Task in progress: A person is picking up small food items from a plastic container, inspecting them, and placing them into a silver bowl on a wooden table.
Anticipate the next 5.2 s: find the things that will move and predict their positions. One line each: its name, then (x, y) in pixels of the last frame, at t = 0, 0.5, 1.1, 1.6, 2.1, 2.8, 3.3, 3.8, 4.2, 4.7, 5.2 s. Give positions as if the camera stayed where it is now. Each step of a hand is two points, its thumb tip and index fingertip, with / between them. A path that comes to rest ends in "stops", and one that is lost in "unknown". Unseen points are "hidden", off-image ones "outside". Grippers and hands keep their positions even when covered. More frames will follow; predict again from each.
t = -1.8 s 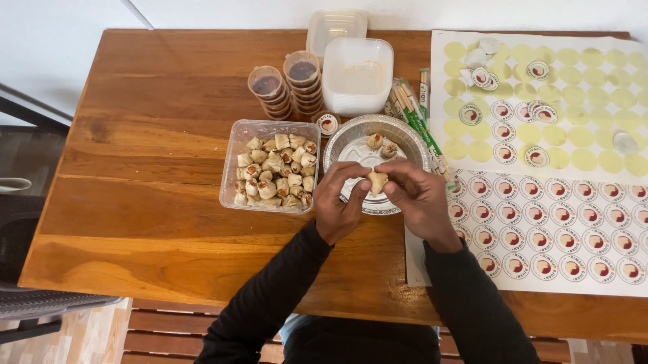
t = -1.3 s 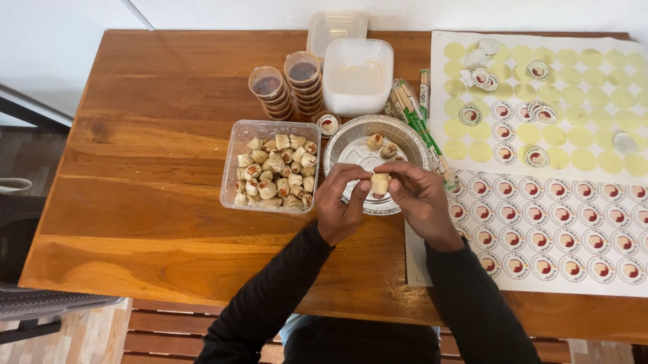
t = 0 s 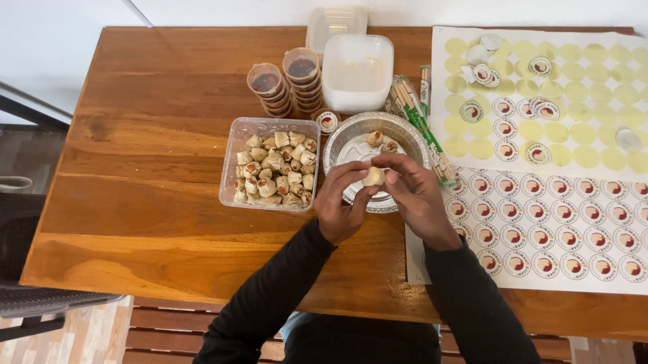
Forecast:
left hand: (376, 184)/(367, 170) (368, 179)/(371, 174) (372, 186)/(373, 176) (375, 186)/(372, 171) (377, 187)/(375, 171) (379, 181)/(375, 165) (371, 177)/(366, 165) (373, 177)/(362, 171) (363, 175)/(370, 168) (367, 178)/(373, 172) (372, 180)/(375, 174)
right hand: (391, 172)/(377, 158) (385, 176)/(382, 163) (392, 171)/(387, 161) (390, 173)/(384, 167) (391, 172)/(385, 167) (388, 172)/(386, 164) (423, 168)/(535, 146) (371, 181)/(372, 163) (375, 176)/(377, 162) (379, 176)/(376, 164) (380, 175)/(378, 164)

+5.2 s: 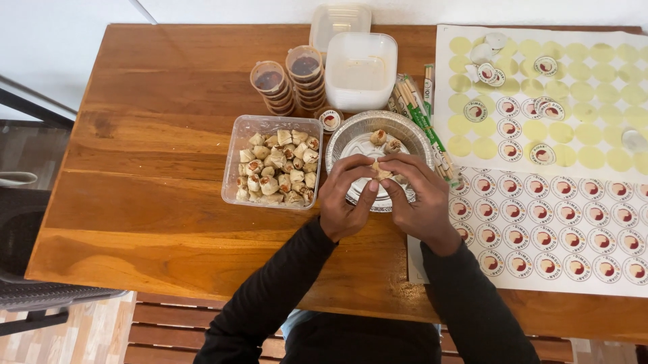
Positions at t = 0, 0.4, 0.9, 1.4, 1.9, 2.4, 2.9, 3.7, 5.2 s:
small beige dumpling: (380, 171) (383, 168) (379, 171) (402, 160) (396, 185) (391, 191) (390, 191) hidden (390, 197)
left hand: (374, 179)/(377, 173) (368, 178)/(372, 171) (370, 176)/(373, 171) (365, 165)/(370, 161) (364, 165)/(371, 162) (362, 165)/(371, 163) (356, 170)/(366, 168) (294, 145)/(283, 123) (397, 161)/(392, 137)
right hand: (382, 175)/(380, 164) (383, 172)/(382, 160) (379, 174)/(377, 165) (401, 162)/(405, 144) (391, 187)/(391, 176) (402, 183)/(395, 184) (400, 186)/(392, 187) (374, 188)/(375, 185) (399, 150)/(390, 137)

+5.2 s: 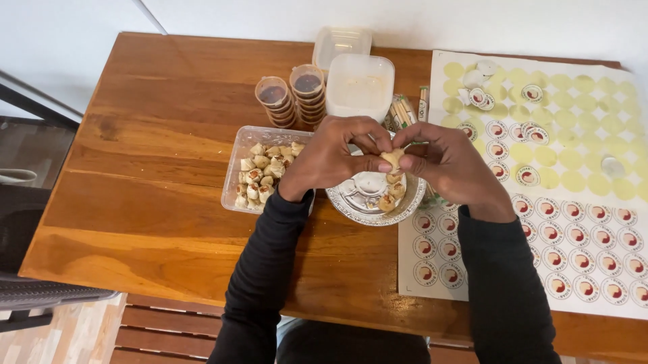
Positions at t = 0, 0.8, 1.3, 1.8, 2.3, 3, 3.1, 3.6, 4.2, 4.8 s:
left hand: (395, 173)/(391, 150) (398, 178)/(397, 155) (399, 173)/(397, 155) (399, 182)/(394, 157) (399, 193)/(394, 161) (396, 168)/(395, 159) (395, 165)/(396, 157) (400, 183)/(399, 157) (396, 169)/(397, 150) (391, 157)/(396, 153)
right hand: (397, 162)/(389, 149) (406, 163)/(404, 154) (405, 164)/(400, 154) (403, 163)/(399, 154) (404, 166)/(402, 154) (407, 166)/(403, 157) (409, 165)/(403, 156) (409, 164)/(404, 152) (411, 157)/(404, 144) (410, 163)/(402, 150)

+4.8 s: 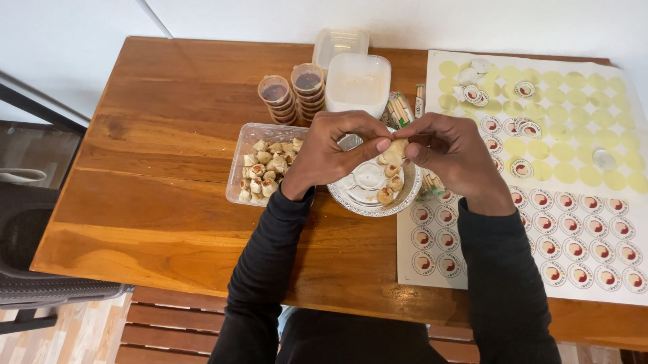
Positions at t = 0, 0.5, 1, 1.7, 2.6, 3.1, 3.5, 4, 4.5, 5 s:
left hand: (388, 143)/(393, 138) (393, 146)/(395, 137) (396, 158)/(388, 139) (396, 163)/(391, 142) (396, 158)/(393, 146) (393, 157)/(394, 147) (393, 165)/(394, 147) (395, 176)/(393, 148) (396, 168)/(392, 146) (394, 163)/(390, 148)

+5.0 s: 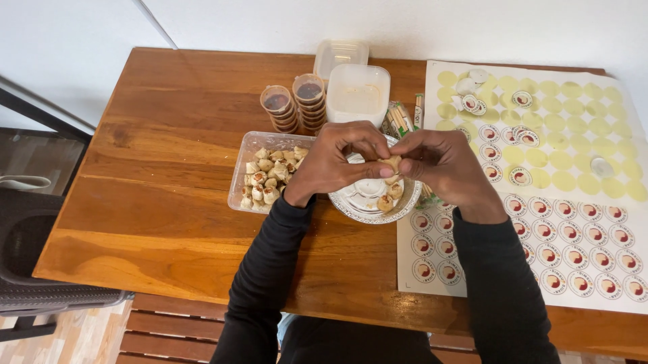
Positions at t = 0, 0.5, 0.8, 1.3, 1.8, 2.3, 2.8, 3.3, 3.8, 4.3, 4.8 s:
left hand: (393, 173)/(389, 158) (395, 172)/(391, 159) (392, 169)/(389, 159) (395, 186)/(391, 160) (395, 183)/(390, 159) (396, 173)/(392, 159) (395, 174)/(389, 158) (395, 178)/(387, 159) (393, 170)/(390, 158) (396, 186)/(388, 159) (394, 167)/(390, 157)

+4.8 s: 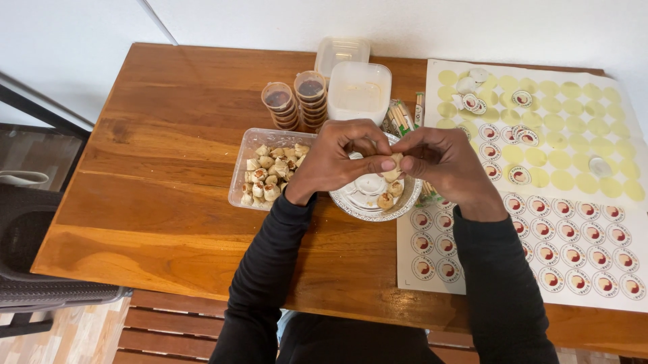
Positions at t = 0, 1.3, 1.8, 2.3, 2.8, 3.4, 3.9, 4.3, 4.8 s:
small beige dumpling: (394, 165) (386, 144) (388, 149) (397, 141) (401, 140) stops
left hand: (395, 165)/(391, 155) (381, 151)/(395, 123) (391, 165)/(395, 133) (391, 170)/(390, 115) (373, 137)/(379, 109) (375, 129)/(376, 118) (383, 135)/(379, 122) (376, 124)/(378, 107) (372, 117)/(373, 106)
right hand: (400, 162)/(392, 153) (398, 163)/(396, 130) (396, 154)/(393, 132) (401, 152)/(404, 129) (405, 149)/(408, 124) (408, 147)/(413, 123) (409, 147)/(413, 125) (410, 146)/(415, 122) (404, 146)/(408, 124)

